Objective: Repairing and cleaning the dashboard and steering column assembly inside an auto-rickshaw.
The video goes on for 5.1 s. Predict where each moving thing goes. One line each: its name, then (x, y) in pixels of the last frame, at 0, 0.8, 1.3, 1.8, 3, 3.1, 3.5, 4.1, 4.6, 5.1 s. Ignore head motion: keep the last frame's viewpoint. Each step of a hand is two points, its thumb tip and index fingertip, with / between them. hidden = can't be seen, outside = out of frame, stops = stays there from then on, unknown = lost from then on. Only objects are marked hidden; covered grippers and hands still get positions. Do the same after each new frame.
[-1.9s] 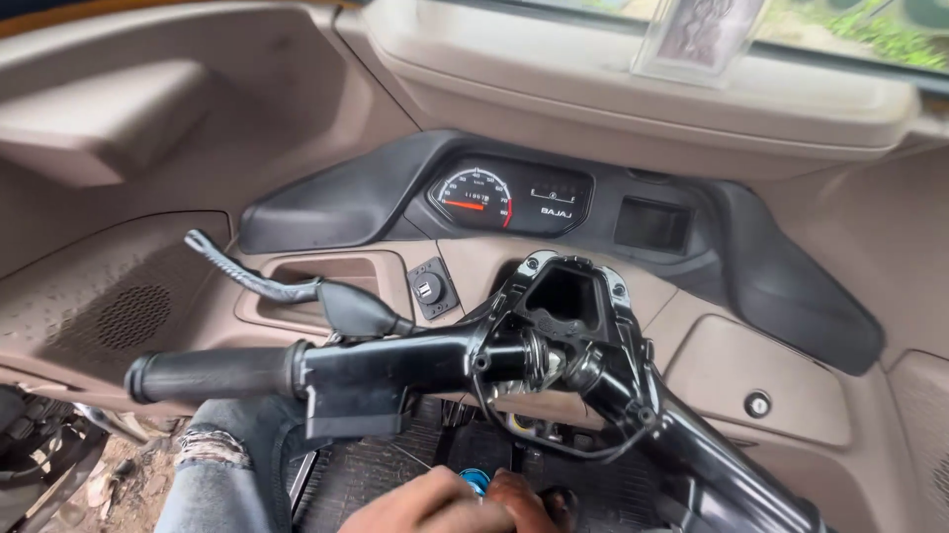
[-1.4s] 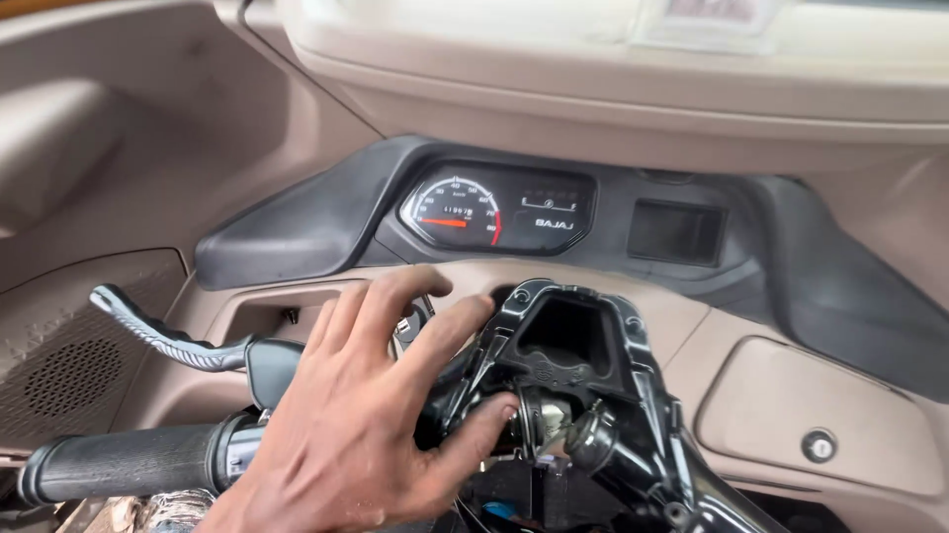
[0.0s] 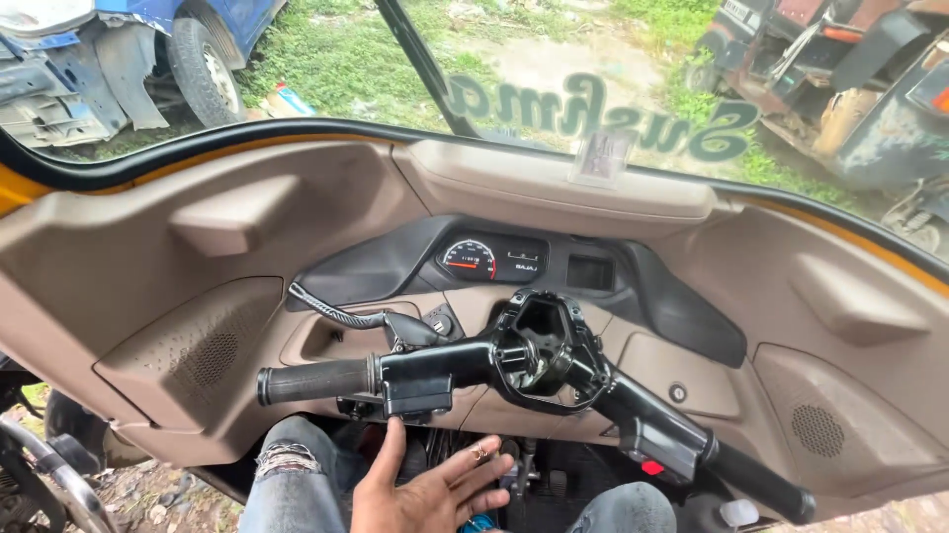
white cleaning rag: hidden (468, 374) (482, 400) (478, 487) (525, 380) (528, 381) (476, 417) (513, 422) (533, 378) (529, 374)
left hand: (395, 414)/(500, 441) (410, 366)/(514, 364) (476, 444)/(479, 405) (459, 517)/(482, 477) (455, 308)/(434, 305) (456, 309)/(436, 306) (455, 303)/(437, 297) (450, 310)/(438, 306) stops

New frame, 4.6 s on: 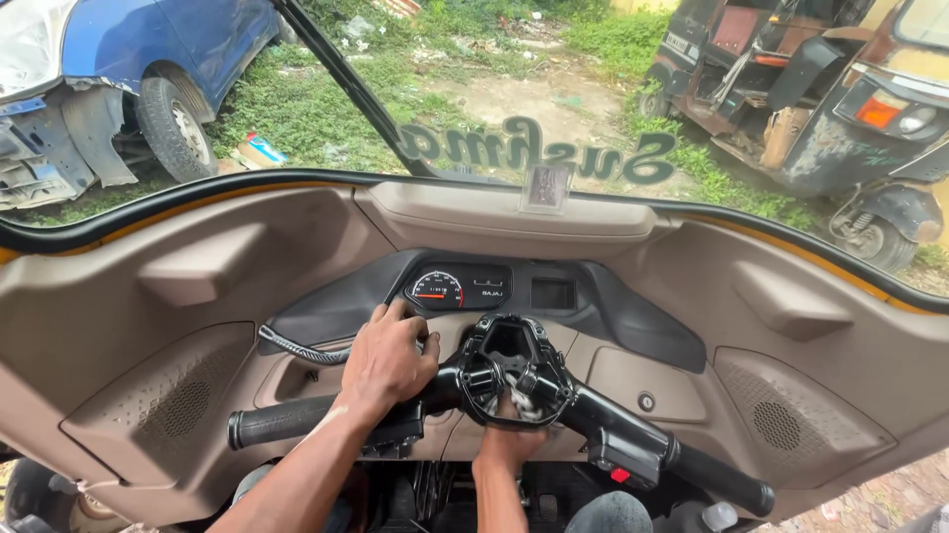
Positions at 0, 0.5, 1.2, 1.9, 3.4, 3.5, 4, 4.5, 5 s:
white cleaning rag: (522, 403) (518, 399) (485, 445) (492, 440) (466, 439) (469, 436) (477, 430) (475, 460) (469, 424)
right hand: (502, 388)/(515, 383) (499, 385)/(518, 377) (478, 428)/(479, 428) (485, 425)/(494, 420) (451, 456)/(457, 435) (451, 452)/(456, 436) (456, 431)/(463, 428) (479, 438)/(463, 435) (486, 401)/(475, 403)

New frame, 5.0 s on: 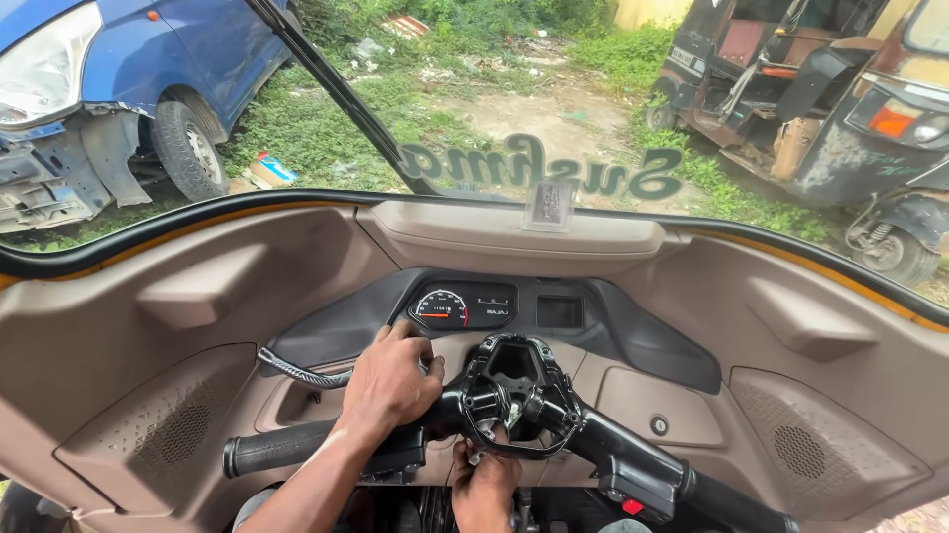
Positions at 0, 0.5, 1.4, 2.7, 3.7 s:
white cleaning rag: (482, 447) (480, 448) (477, 451) (480, 469) outside
right hand: (498, 424)/(488, 426) (495, 422)/(488, 421) (488, 420)/(479, 417) (487, 463)/(486, 449) outside/(671, 521)

